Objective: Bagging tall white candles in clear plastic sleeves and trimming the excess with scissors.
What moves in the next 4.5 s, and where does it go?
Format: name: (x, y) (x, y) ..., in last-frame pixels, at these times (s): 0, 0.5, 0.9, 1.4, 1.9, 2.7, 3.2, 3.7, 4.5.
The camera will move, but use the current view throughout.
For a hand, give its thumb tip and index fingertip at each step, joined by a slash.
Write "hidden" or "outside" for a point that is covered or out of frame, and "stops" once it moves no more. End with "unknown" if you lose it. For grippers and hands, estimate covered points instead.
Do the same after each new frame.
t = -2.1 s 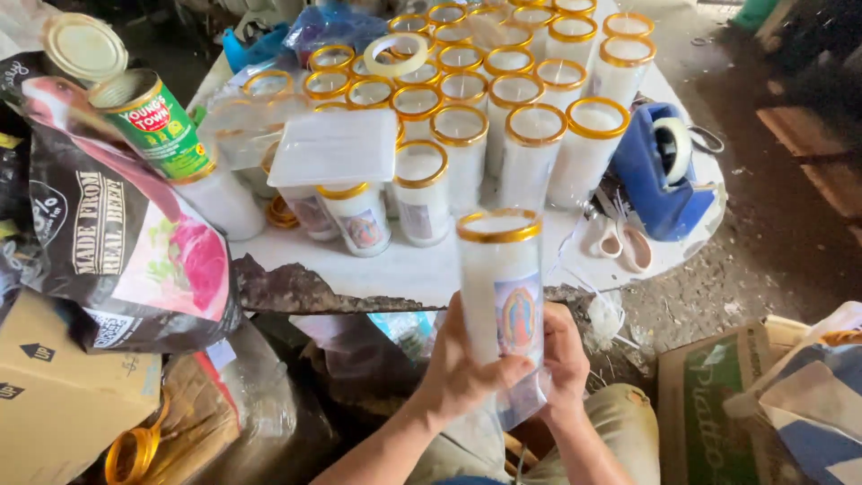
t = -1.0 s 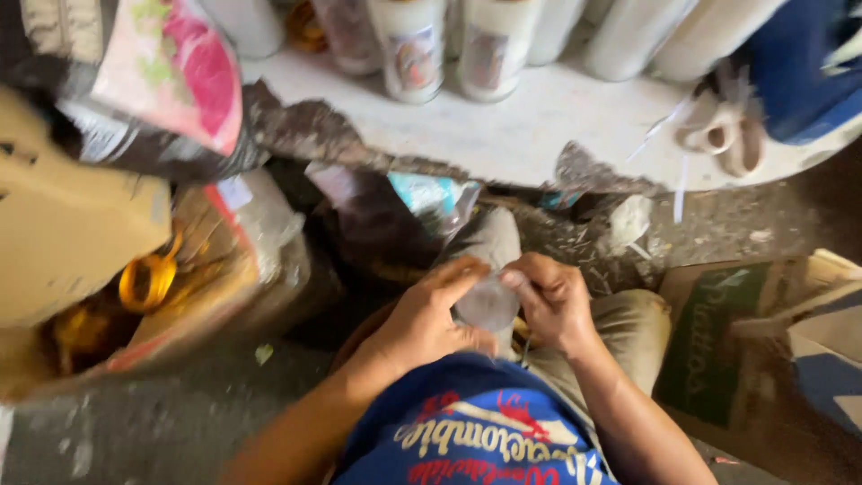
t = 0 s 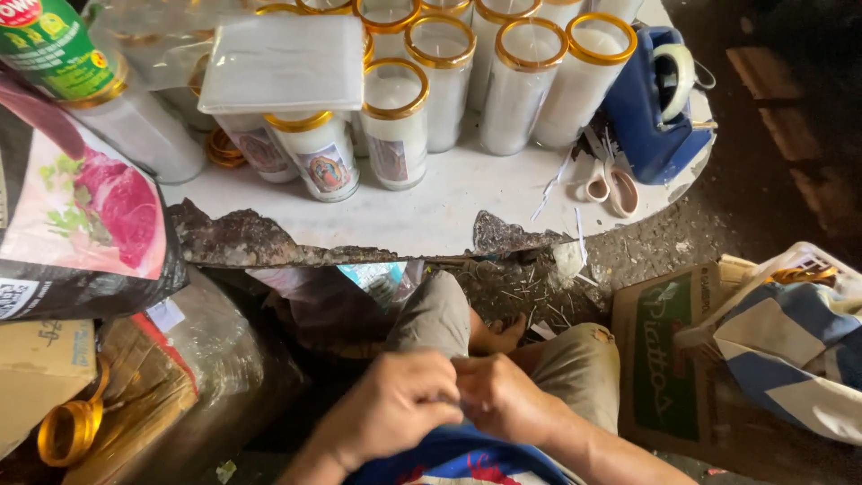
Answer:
gold-rimmed white candle in clear sleeve: (439, 400) (437, 440) (473, 367) (457, 378) (469, 370) (448, 383) (439, 382) (447, 373) (442, 371)
left hand: (465, 410)/(449, 412) (440, 425)/(493, 441) (477, 402)/(475, 331) (485, 390)/(474, 330) (488, 396)/(479, 329) (463, 422)/(456, 383) (451, 422)/(445, 361) (457, 422)/(451, 349) (441, 384)/(449, 340)
right hand: (443, 403)/(457, 410) (522, 433)/(493, 435) (493, 352)/(487, 351) (491, 353)/(486, 347) (486, 347)/(483, 339) (720, 101)/(701, 102) (708, 157)/(722, 136) (706, 169)/(695, 129) (484, 367)/(477, 355)

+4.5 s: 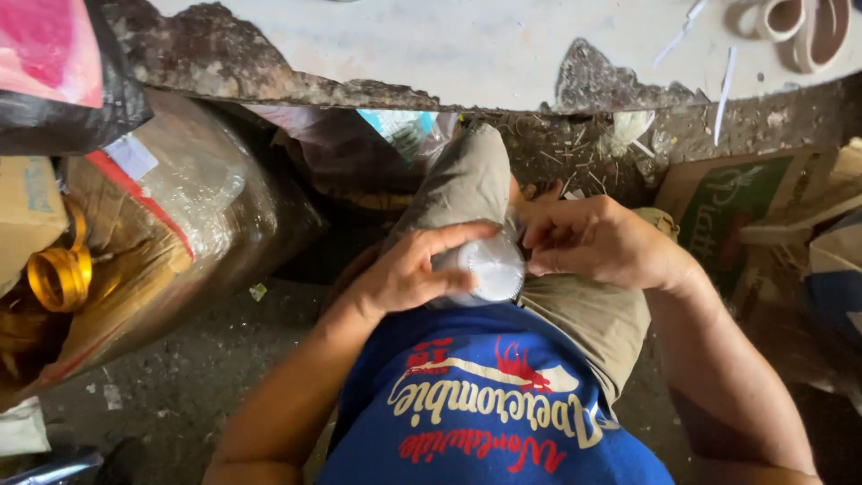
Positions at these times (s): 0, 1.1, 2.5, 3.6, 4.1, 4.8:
gold-rimmed white candle in clear sleeve: (482, 269) (625, 42) outside outside outside outside
scissors with pale handles: (800, 24) outside outside outside stops
left hand: (480, 286)/(492, 230) (635, 133)/outside (575, 52)/outside (748, 15)/outside (740, 29)/outside (738, 59)/outside
right hand: (533, 268)/(527, 253) (783, 11)/outside outside outside outside outside

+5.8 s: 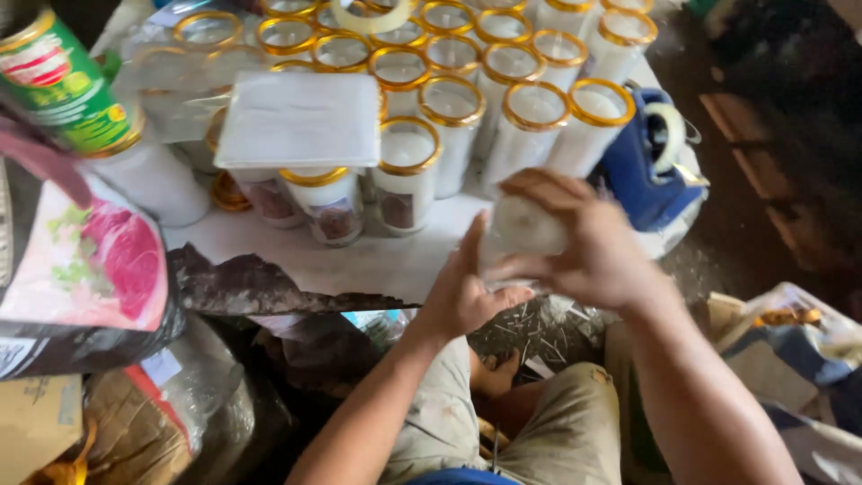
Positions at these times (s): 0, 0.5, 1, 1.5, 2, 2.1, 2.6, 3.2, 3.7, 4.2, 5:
gold-rimmed white candle in clear sleeve: (525, 232) (494, 237) (519, 234) (519, 226) (514, 224) (514, 224) (514, 215) (521, 222) (520, 222) (518, 226) (521, 215)
left hand: (533, 295)/(483, 206) (555, 271)/(475, 187) (525, 278)/(522, 184) (545, 281)/(496, 142) (532, 261)/(491, 152) (528, 259)/(485, 157) (537, 239)/(471, 161) (534, 249)/(478, 166) (536, 252)/(478, 169) (540, 252)/(479, 170) (541, 243)/(483, 166)
right hand: (491, 281)/(500, 195) (542, 219)/(533, 208) (555, 240)/(538, 214) (572, 195)/(562, 229) (564, 240)/(561, 252) (557, 240)/(554, 256) (596, 226)/(581, 220) (706, 205)/(720, 188) (696, 209)/(690, 188) (695, 210)/(688, 190) (545, 240)/(541, 233)

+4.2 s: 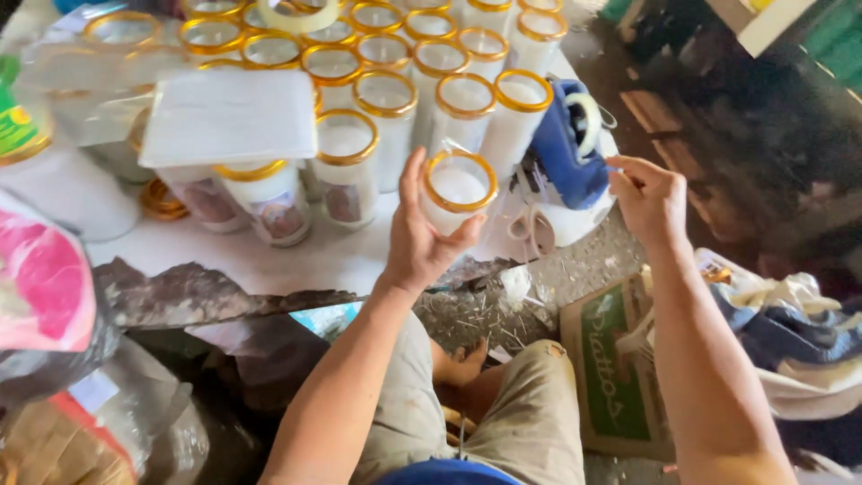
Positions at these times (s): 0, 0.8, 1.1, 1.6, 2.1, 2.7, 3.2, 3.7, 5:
left hand: (480, 221)/(416, 149) (482, 215)/(419, 145) (486, 214)/(420, 148) (487, 218)/(423, 146) (487, 252)/(430, 133) (467, 226)/(463, 159) (472, 226)/(399, 124) (469, 218)/(402, 143) (476, 215)/(409, 139)
right hand: (615, 179)/(607, 162) (482, 208)/(477, 200) (474, 205)/(482, 192) (496, 197)/(513, 192) (505, 159)/(512, 195) (492, 205)/(489, 225) (474, 217)/(469, 232) (624, 139)/(622, 139) (602, 200)/(602, 156)

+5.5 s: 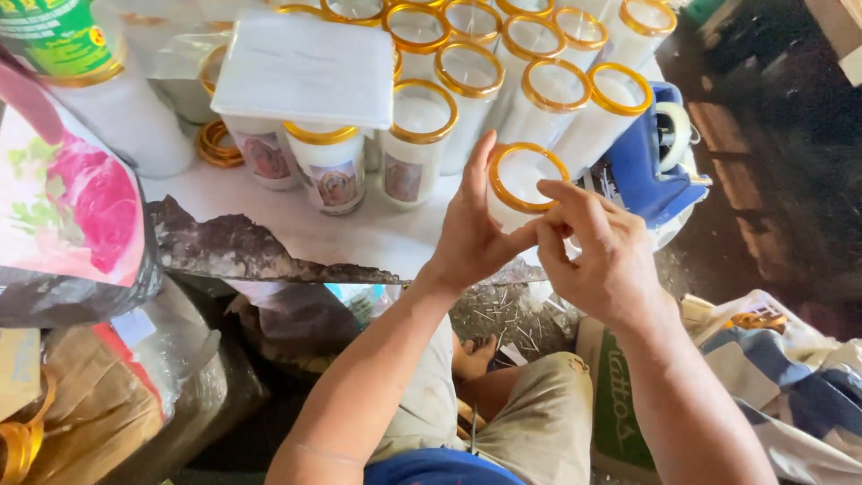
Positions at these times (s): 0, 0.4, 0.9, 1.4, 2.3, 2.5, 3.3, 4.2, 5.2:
gold-rimmed white candle in clear sleeve: (523, 191) (529, 188) (529, 185) (512, 206) (473, 168) (470, 169) (473, 169) (425, 176) (389, 169)
gold-rimmed white candle with picture label: (330, 168) (330, 168) (330, 168) (330, 168) (330, 168) (330, 168) (330, 168) (338, 240) (519, 206)
gold-rimmed white candle with picture label: (414, 143) (414, 143) (414, 143) (414, 143) (414, 143) (414, 143) (414, 143) (352, 144) (317, 149)
flat stack of plastic sleeves: (306, 70) (306, 70) (306, 70) (306, 70) (307, 79) (312, 72) (479, 46) (467, 43) (467, 43)
left hand: (548, 217)/(487, 133) (546, 219)/(489, 138) (543, 221)/(489, 131) (509, 256)/(457, 190) (254, 139)/(250, 87) (248, 96)/(266, 90) (429, 31)/(431, 50) (364, 261)/(324, 259) (457, 48)/(420, 49)
right hand: (547, 219)/(539, 187) (515, 205)/(538, 178) (553, 204)/(592, 184) (502, 256)/(530, 214) (468, 205)/(497, 192) (463, 214)/(494, 184) (465, 215)/(484, 191) (426, 220)/(442, 200) (564, 283)/(574, 256)

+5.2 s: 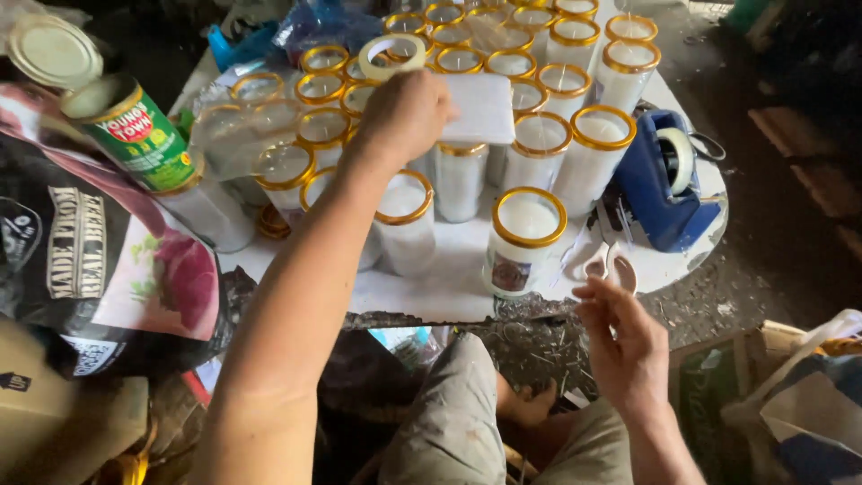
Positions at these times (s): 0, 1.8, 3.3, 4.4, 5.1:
scissors with pale handles: (607, 256) (607, 256) (617, 246) (595, 427) (583, 421)
clear plastic sleeve: hidden hidden (512, 335) (492, 356) (487, 361)
right hand: (581, 308)/(587, 282) (554, 337)/(544, 298) (608, 267)/(620, 248) (622, 479)/(589, 425) (619, 469)/(579, 418)

